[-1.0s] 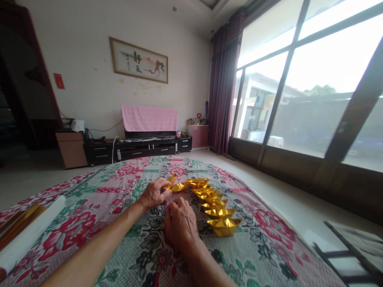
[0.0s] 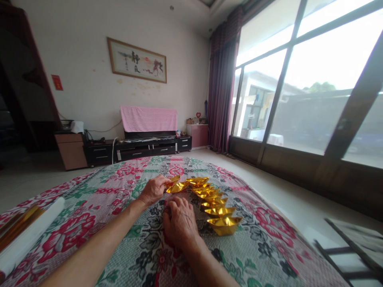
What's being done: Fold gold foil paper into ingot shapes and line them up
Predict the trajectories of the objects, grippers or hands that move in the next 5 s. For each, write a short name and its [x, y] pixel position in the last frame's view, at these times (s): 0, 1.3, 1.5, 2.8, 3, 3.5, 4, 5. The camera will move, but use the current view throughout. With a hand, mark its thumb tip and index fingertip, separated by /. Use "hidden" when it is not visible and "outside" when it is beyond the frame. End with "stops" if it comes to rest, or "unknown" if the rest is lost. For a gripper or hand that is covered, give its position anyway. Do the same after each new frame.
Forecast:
gold foil paper ingot: [176, 188] [176, 188] [176, 188] [174, 188] [174, 188] [175, 189] [175, 196] [173, 198]
left hand: [163, 185]/[171, 183] [161, 184]/[170, 183] [161, 185]/[170, 183] [164, 186]/[173, 183] [164, 186]/[173, 184] [166, 184]/[170, 183] [171, 193]/[173, 187] [165, 183]/[168, 182]
right hand: [169, 212]/[169, 209] [177, 201]/[175, 198] [178, 196]/[177, 191] [179, 192]/[176, 189] [179, 193]/[176, 189] [180, 192]/[179, 192] [181, 190]/[179, 193] [182, 193]/[179, 194]

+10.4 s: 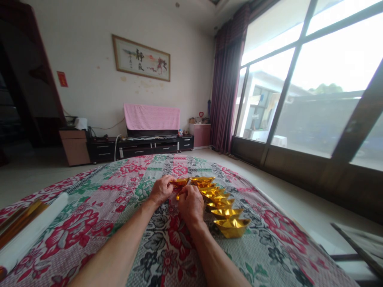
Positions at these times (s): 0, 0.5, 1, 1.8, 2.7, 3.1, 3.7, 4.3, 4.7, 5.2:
gold foil paper ingot: [181, 183] [180, 178] [183, 180] [183, 180] [183, 180] [178, 180] [164, 188] [159, 185] [164, 184] [173, 183]
left hand: [170, 185]/[176, 182] [171, 180]/[175, 179] [174, 180]/[179, 180] [175, 181]/[179, 181] [174, 181]/[179, 181] [169, 179]/[174, 177] [172, 172]/[179, 173] [172, 173]/[180, 175] [166, 170]/[170, 171] [168, 172]/[167, 175]
right hand: [186, 193]/[182, 192] [187, 193]/[182, 193] [186, 193]/[182, 193] [186, 193]/[182, 193] [186, 192]/[182, 193] [188, 189]/[185, 185] [184, 186]/[179, 186] [178, 190]/[171, 186] [179, 190]/[175, 191] [185, 188]/[183, 190]

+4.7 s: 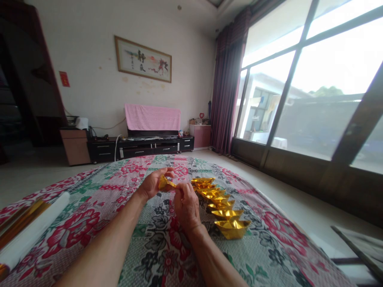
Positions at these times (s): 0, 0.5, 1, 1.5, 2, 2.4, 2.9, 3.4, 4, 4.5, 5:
gold foil paper ingot: [166, 184] [174, 183] [176, 184] [180, 182] stops
gold foil paper ingot: [179, 198] [179, 198] [179, 198] [179, 198] [179, 198] [179, 198] [179, 198] [189, 191] [185, 188] stops
left hand: [167, 170]/[171, 171] [169, 173]/[168, 176] [169, 177]/[169, 179] [172, 180]/[173, 181] [176, 181]/[175, 182] [172, 177]/[172, 178] [177, 197]/[173, 200] [177, 197]/[176, 199] [173, 191]/[172, 195] [175, 185]/[175, 188] [176, 182]/[175, 185]
right hand: [180, 190]/[176, 191] [186, 189]/[184, 190] [186, 190]/[183, 188] [170, 201]/[171, 209] [170, 201]/[171, 209] [173, 197]/[174, 206] [167, 213]/[168, 220] [178, 197]/[177, 207] [181, 194]/[179, 205] [183, 193]/[181, 200] [183, 193]/[181, 200]

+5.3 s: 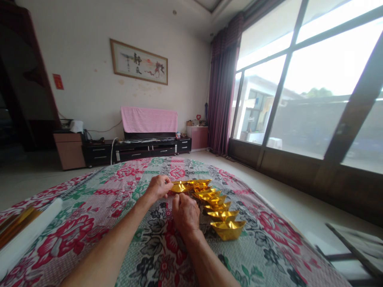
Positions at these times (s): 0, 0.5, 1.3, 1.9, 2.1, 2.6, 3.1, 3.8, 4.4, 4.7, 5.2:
left hand: [172, 184]/[171, 187] [170, 185]/[170, 186] [170, 184]/[169, 187] [170, 183]/[170, 185] [170, 183]/[170, 186] [169, 180]/[168, 186] [170, 178]/[175, 174] [168, 175]/[171, 178] [169, 179]/[172, 181] stops
right hand: [180, 196]/[177, 203] [179, 196]/[177, 203] [179, 196]/[177, 203] [179, 196]/[177, 204] [180, 196]/[177, 203] [180, 195]/[177, 201] [181, 195]/[178, 199] [179, 196]/[175, 193] stops

